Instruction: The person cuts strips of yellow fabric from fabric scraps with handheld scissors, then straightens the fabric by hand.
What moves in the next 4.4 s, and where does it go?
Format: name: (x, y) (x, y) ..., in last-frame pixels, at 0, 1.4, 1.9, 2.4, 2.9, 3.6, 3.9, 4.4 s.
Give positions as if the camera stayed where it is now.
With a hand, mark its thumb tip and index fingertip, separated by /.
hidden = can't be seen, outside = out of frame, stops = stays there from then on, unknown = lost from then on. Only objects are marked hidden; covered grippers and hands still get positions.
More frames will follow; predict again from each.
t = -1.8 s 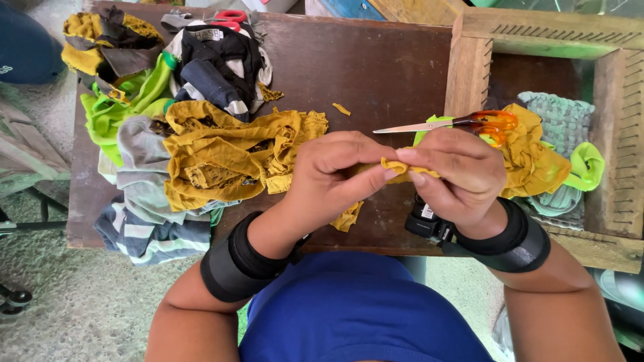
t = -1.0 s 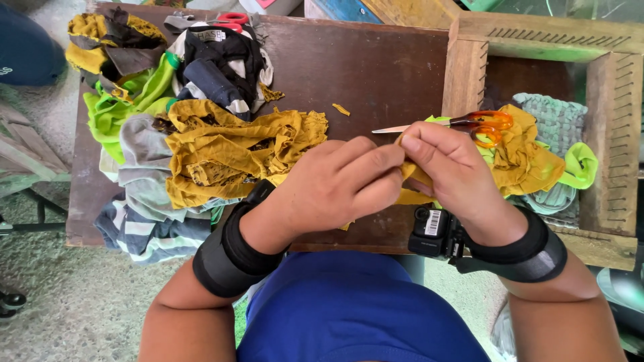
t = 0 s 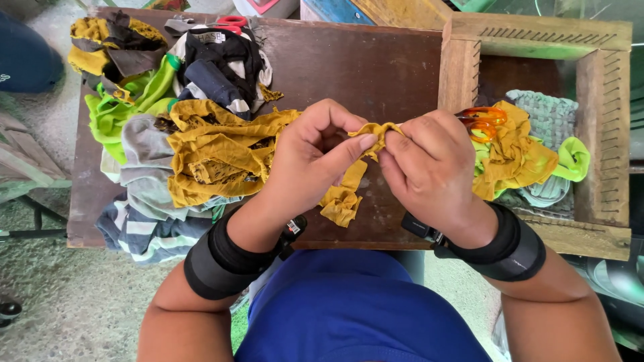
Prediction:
long yellow fabric strip: (375, 137) (391, 150) (379, 140) (377, 157) (385, 179) (380, 150) (343, 207) (388, 151)
left hand: (366, 141)/(356, 137) (377, 175)/(375, 166) (377, 181)/(390, 172) (385, 176)/(386, 141) (374, 188)/(377, 171) (365, 174)/(387, 154) (366, 175)/(379, 147) (369, 157)/(374, 141)
right hand: (382, 150)/(387, 142) (406, 166)/(398, 174) (380, 160)/(380, 150) (384, 168)/(382, 162) (379, 185)/(382, 176) (387, 160)/(382, 152) (378, 171)/(375, 160) (393, 147)/(399, 139)

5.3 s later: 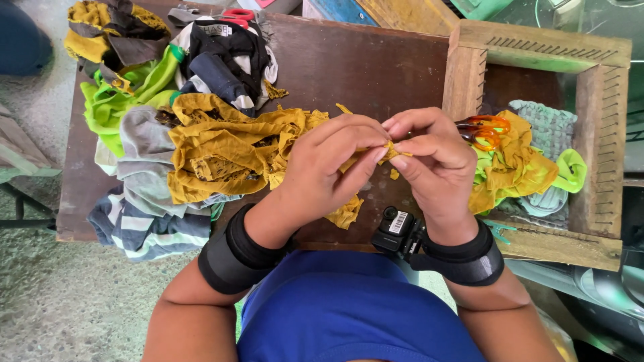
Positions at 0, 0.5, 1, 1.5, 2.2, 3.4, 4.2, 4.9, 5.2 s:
orange-handled scissors: (458, 128) (458, 128) (458, 128) (458, 128) (458, 128) (464, 125) (435, 126) (419, 147) (426, 157)
long yellow fabric strip: (390, 152) (370, 160) (365, 169) (359, 168) (397, 160) (460, 168) (336, 113) (365, 137) (357, 134)
left hand: (382, 153)/(383, 142) (345, 134)/(346, 129) (343, 172)/(331, 155) (313, 176)/(296, 166) (381, 189)/(375, 170) (444, 174)/(443, 175) (328, 120)/(340, 124) (359, 146)/(362, 141) (351, 142)/(348, 151)
right hand: (392, 160)/(398, 150) (393, 176)/(404, 176) (382, 179)/(400, 164) (396, 180)/(411, 171) (402, 148)/(409, 143) (493, 147)/(488, 128) (484, 178)/(475, 126) (481, 187)/(459, 143) (479, 192)/(453, 160)

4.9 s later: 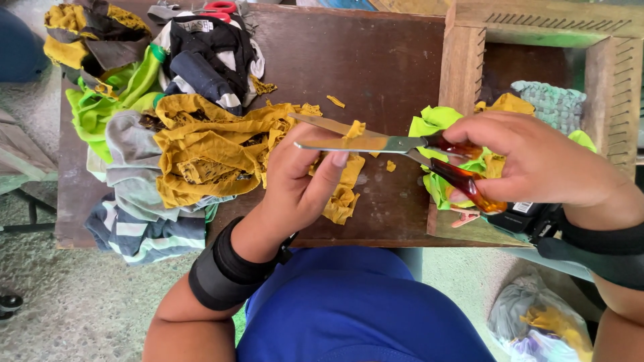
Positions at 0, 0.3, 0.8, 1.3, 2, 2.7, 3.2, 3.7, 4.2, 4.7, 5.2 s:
orange-handled scissors: (408, 146) (417, 156) (414, 161) (415, 162) (373, 143) (385, 122) (417, 114) (420, 145) (418, 161) (415, 155) (417, 96)
long yellow fabric strip: (349, 141) (341, 139) (338, 146) (345, 162) (350, 208) (373, 166) (335, 163) (331, 155) (341, 160) (345, 159) (333, 159)
left hand: (343, 151)/(346, 146) (334, 148)/(333, 156) (338, 156)/(335, 161) (340, 160)/(341, 161) (380, 166)/(377, 169) (383, 175)/(383, 135) (341, 153)/(347, 136) (328, 152)/(334, 127) (338, 163)/(349, 141) (340, 158)/(351, 130) (320, 149)/(339, 117)
right hand: (476, 182)/(451, 138) (475, 188)/(447, 155) (470, 191)/(451, 169) (468, 189)/(451, 169) (403, 160)/(407, 129) (394, 162)/(403, 130) (465, 158)/(467, 113) (481, 171)/(475, 139) (476, 189)/(461, 158) (465, 186)/(465, 156) (441, 132)/(450, 103)

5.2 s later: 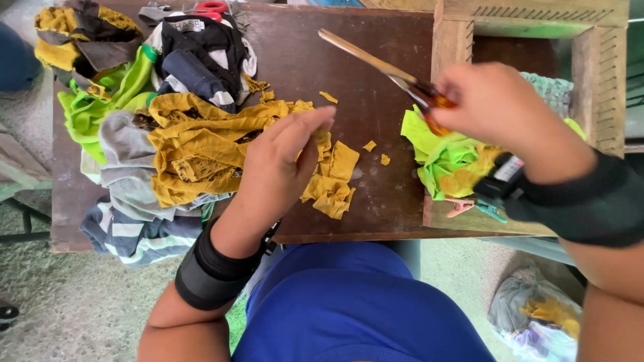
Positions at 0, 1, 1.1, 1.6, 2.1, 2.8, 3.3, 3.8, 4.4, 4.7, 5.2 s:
orange-handled scissors: (408, 83) (341, 82) (341, 82) (341, 82) (341, 82) (341, 82) (341, 82) (341, 82) (341, 82) (341, 82) (326, 78)
long yellow fabric strip: (324, 151) (293, 91) (272, 84) (361, 135) (349, 85) (340, 89) (345, 138) (338, 84) (364, 132) (316, 114) (300, 124)
left hand: (311, 141)/(328, 107) (221, 118)/(228, 100) (148, 122)/(160, 102) (329, 156)/(320, 117) (154, 121)/(185, 142) (227, 121)/(232, 117) (355, 166)/(333, 92) (195, 120)/(204, 122) (356, 163)/(364, 147) (315, 137)/(322, 138) (302, 138)/(311, 137)
right hand: (434, 120)/(442, 89) (348, 128)/(331, 95) (393, 99)/(377, 83) (391, 128)/(373, 111) (514, 78)/(494, 63) (448, 82)/(425, 62) (371, 135)/(341, 124) (466, 74)/(446, 66) (381, 140)/(365, 122) (406, 77)/(401, 69) (353, 119)/(349, 103)

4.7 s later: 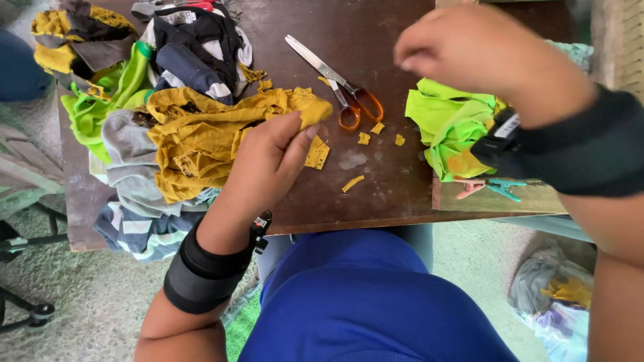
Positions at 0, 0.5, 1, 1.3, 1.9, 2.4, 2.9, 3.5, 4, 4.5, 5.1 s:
orange-handled scissors: (334, 80) (324, 72) (367, 57) (423, 24) (350, 46) (315, 96) (309, 98) stops
long yellow fabric strip: (314, 112) (297, 123) (298, 137) (294, 138) (307, 135) (328, 142) (374, 146) (372, 155) (363, 144) (343, 111) (316, 128)
wide yellow fabric strip: hidden hidden hidden hidden hidden hidden hidden (518, 116) (505, 120) (423, 135) (359, 136)
left hand: (313, 135)/(322, 136) (299, 137)/(309, 136) (301, 151)/(309, 148) (298, 155)/(306, 153) (308, 147)/(313, 151) (322, 161)/(320, 150) (355, 160)/(355, 157) (358, 160)/(360, 155) (355, 152)/(353, 163) (377, 141)/(356, 96) (345, 141)/(326, 123)
right hand: (407, 67)/(402, 58) (355, 112)/(351, 96) (390, 86)/(400, 76) (445, 41)/(437, 20) (363, 81)/(365, 56) (317, 101)/(320, 93) (401, 136)/(389, 129) (507, 102)/(516, 88) (502, 92)/(503, 89) (392, 119)/(386, 110) (363, 129)/(354, 120)

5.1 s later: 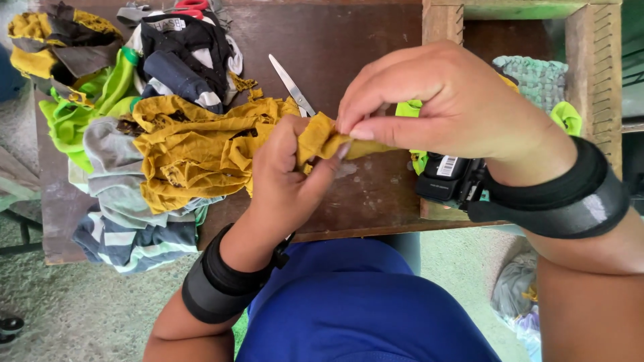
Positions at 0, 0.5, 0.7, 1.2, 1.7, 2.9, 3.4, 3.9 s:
long yellow fabric strip: (314, 138) (245, 130) (227, 162) (150, 170) (261, 110) (250, 115) (293, 122) (299, 128)
wide yellow fabric strip: (357, 147) (313, 122) (282, 114) (232, 121) (295, 122) (345, 79) (306, 111) (314, 140)
left hand: (342, 150)/(324, 133) (284, 126)/(270, 128) (197, 109)/(170, 118) (7, 129)/(36, 127) (283, 115)/(277, 116) (273, 122)/(256, 127) (304, 131)/(300, 130) (325, 158)/(305, 130)
right hand: (362, 140)/(353, 132) (349, 142)/(327, 96) (371, 136)/(355, 111) (424, 94)/(412, 82) (348, 139)/(329, 108) (402, 66)/(391, 57) (326, 154)/(326, 135) (333, 153)/(340, 144)

